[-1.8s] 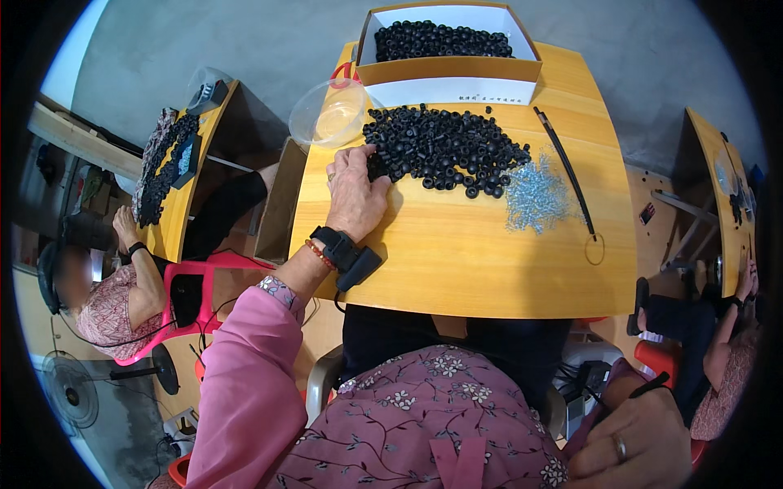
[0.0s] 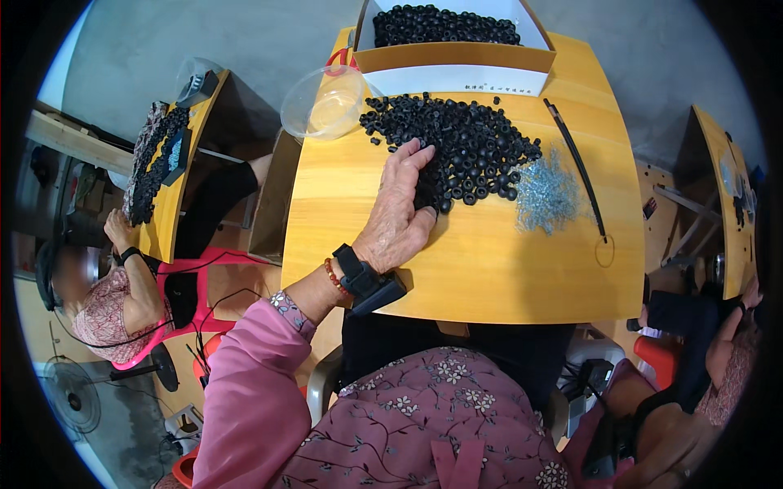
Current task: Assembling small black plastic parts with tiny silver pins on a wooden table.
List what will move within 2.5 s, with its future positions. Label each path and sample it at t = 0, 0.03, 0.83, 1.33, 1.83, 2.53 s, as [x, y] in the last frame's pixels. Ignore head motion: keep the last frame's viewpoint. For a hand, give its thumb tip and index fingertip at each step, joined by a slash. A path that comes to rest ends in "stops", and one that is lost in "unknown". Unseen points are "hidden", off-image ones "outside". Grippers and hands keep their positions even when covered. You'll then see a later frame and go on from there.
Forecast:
left hand: [419, 210]/[429, 150] [419, 210]/[429, 149] [407, 148]/[379, 105] [411, 143]/[389, 103] [406, 107]/[377, 88] [420, 129]/[401, 100]

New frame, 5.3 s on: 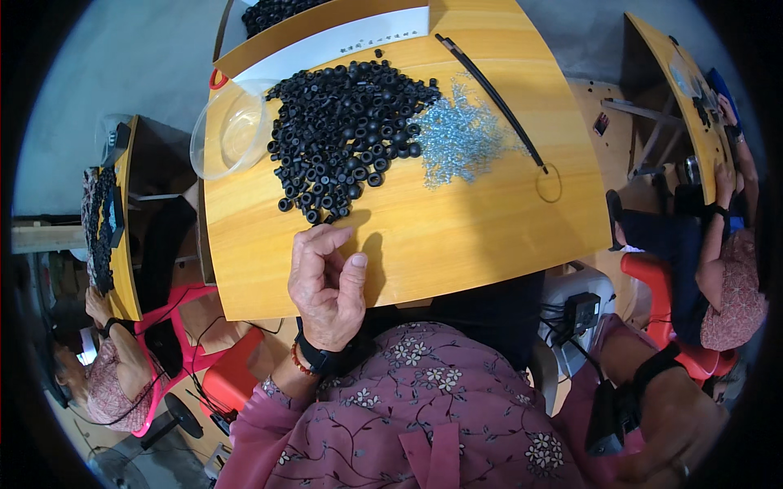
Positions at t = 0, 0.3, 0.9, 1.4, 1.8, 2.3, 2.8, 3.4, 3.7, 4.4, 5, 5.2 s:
round black plastic cap: [285, 204] [285, 204] [285, 204] [285, 204] [285, 204] [285, 204] [285, 204] [273, 206] [367, 265] [363, 266] [356, 260] [365, 273]
tiny silver spring: hidden hidden hidden hidden hidden hidden hidden hidden [400, 258] [383, 265] [370, 270] [366, 272]
left hand: [359, 253]/[347, 235] [356, 253]/[343, 236] [357, 254]/[342, 236] [357, 256]/[343, 237] [356, 255]/[343, 238] [359, 254]/[346, 238] [287, 223]/[272, 205] [277, 213]/[269, 205] [363, 275]/[359, 254] [365, 274]/[360, 255] [353, 272]/[353, 251] [361, 279]/[362, 261]

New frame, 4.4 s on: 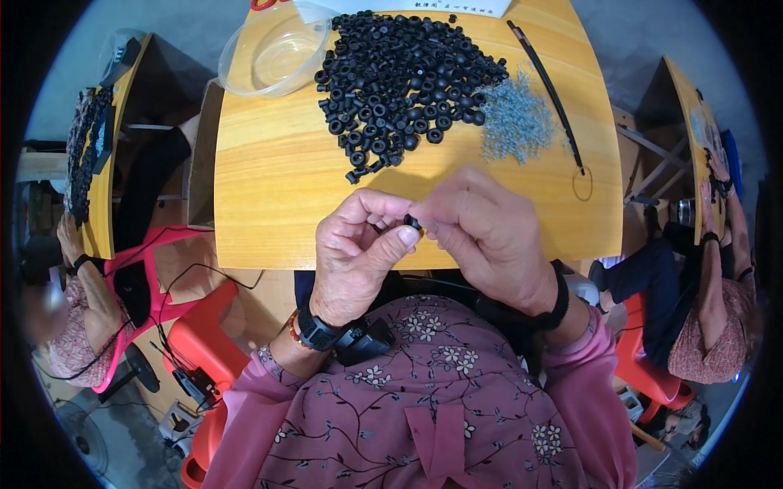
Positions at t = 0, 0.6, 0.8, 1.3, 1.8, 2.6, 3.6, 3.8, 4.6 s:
round black plastic cap: [411, 224] [403, 216] [411, 232] [420, 242] [401, 225] [394, 219] [397, 221] [397, 222] [406, 231]
tiny silver spring: [436, 226] [418, 229] [412, 231] [421, 241] [402, 223] [397, 218] hidden hidden hidden
small black plastic plug: hidden hidden hidden hidden [428, 168] [417, 211] [404, 219] [404, 220] [412, 230]
left hand: [411, 233]/[409, 211] [399, 228]/[400, 206] [406, 238]/[409, 218] [412, 250]/[419, 229] [396, 233]/[397, 210] [394, 230]/[386, 206] [399, 232]/[390, 207] [400, 232]/[389, 207] [395, 232]/[395, 222]
right hand: [436, 222]/[421, 212] [427, 234]/[410, 224] [432, 199]/[422, 188] [398, 172]/[390, 162] [433, 180]/[433, 167] [429, 216]/[423, 201] [422, 223]/[418, 211] [421, 225]/[416, 213] [424, 231]/[420, 226]

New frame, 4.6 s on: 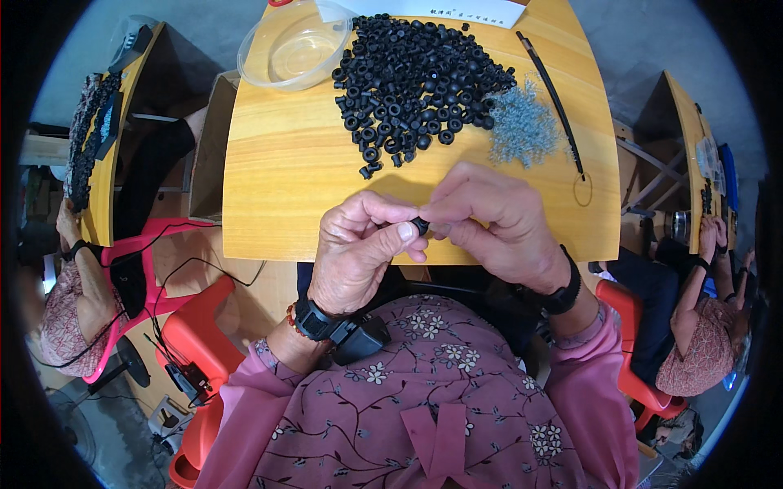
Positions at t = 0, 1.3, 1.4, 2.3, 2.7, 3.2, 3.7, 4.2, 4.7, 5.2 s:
round black plastic cap: [418, 226] [414, 237] [414, 236] [419, 224] [416, 226] [413, 220] [412, 220] [404, 213] [404, 210] [411, 219]
left hand: [407, 227]/[407, 217] [399, 224]/[396, 225] [399, 222]/[395, 224] [404, 222]/[401, 215] [409, 228]/[404, 222] [410, 220]/[405, 210] [407, 222]/[403, 217] [398, 213]/[392, 210] [393, 209]/[388, 207] [401, 214]/[408, 205]
right hand: [437, 226]/[433, 221] [444, 238]/[433, 235] [443, 239]/[435, 235] [436, 222]/[429, 214] [435, 224]/[434, 222] [429, 223]/[428, 212] [434, 224]/[429, 217] [413, 234]/[414, 206] [412, 221]/[416, 202] [412, 233]/[418, 216]

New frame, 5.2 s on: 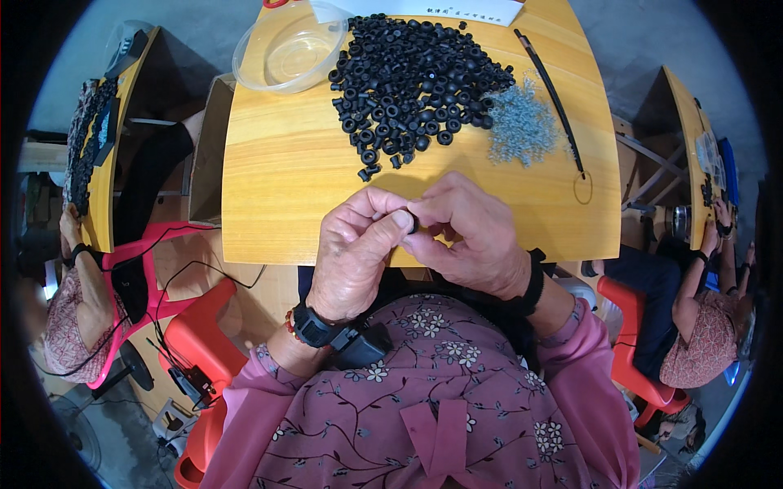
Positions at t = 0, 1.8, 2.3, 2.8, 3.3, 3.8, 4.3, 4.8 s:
round black plastic cap: [411, 221] [324, 187] [163, 220] hidden hidden hidden hidden hidden
round black plastic cap: hidden [368, 160] [368, 160] [368, 160] [368, 160] [364, 155] [356, 156] [337, 148]
left hand: [401, 216]/[408, 206] [318, 203]/[317, 188] [157, 227]/[163, 222] [179, 192]/[159, 197] [345, 174]/[366, 152] [339, 168]/[358, 151] [346, 164]/[352, 150] [337, 153]/[329, 144]
right hand: [413, 235]/[418, 218] [426, 252]/[432, 226] [433, 234]/[434, 223] [431, 234]/[432, 222] [429, 238]/[433, 223] [424, 239]/[425, 226] [500, 187]/[502, 174] [495, 186]/[496, 177]

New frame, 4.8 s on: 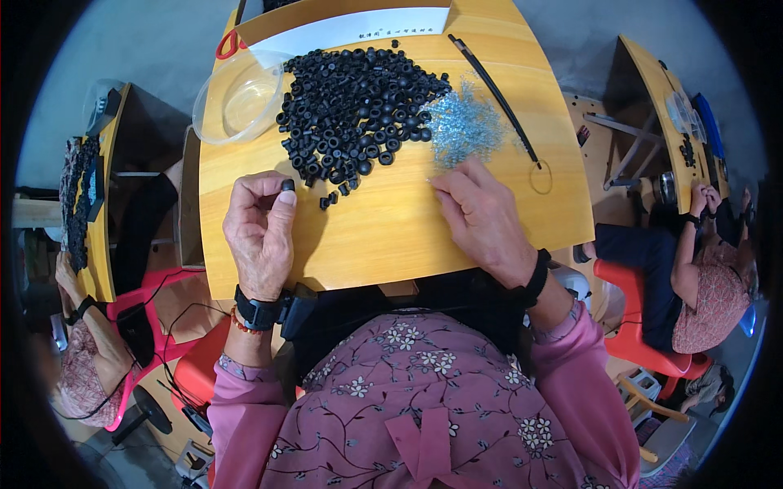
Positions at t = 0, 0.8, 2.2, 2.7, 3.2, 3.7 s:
round black plastic cap: [288, 187] [341, 220] [361, 232] [347, 234] [265, 207] [283, 206]
tiny silver spring: hidden [418, 212] [362, 230] [350, 232] [267, 205] [285, 204]
left hand: [290, 191]/[281, 184] [321, 226]/[336, 204] [340, 229]/[355, 224] [333, 234]/[346, 226] [252, 212]/[264, 198] [272, 211]/[282, 196]
right hand: [443, 194]/[443, 186] [428, 219]/[428, 210] [384, 232]/[376, 217] [382, 239]/[366, 225] [344, 213]/[344, 210] [334, 185]/[332, 177]

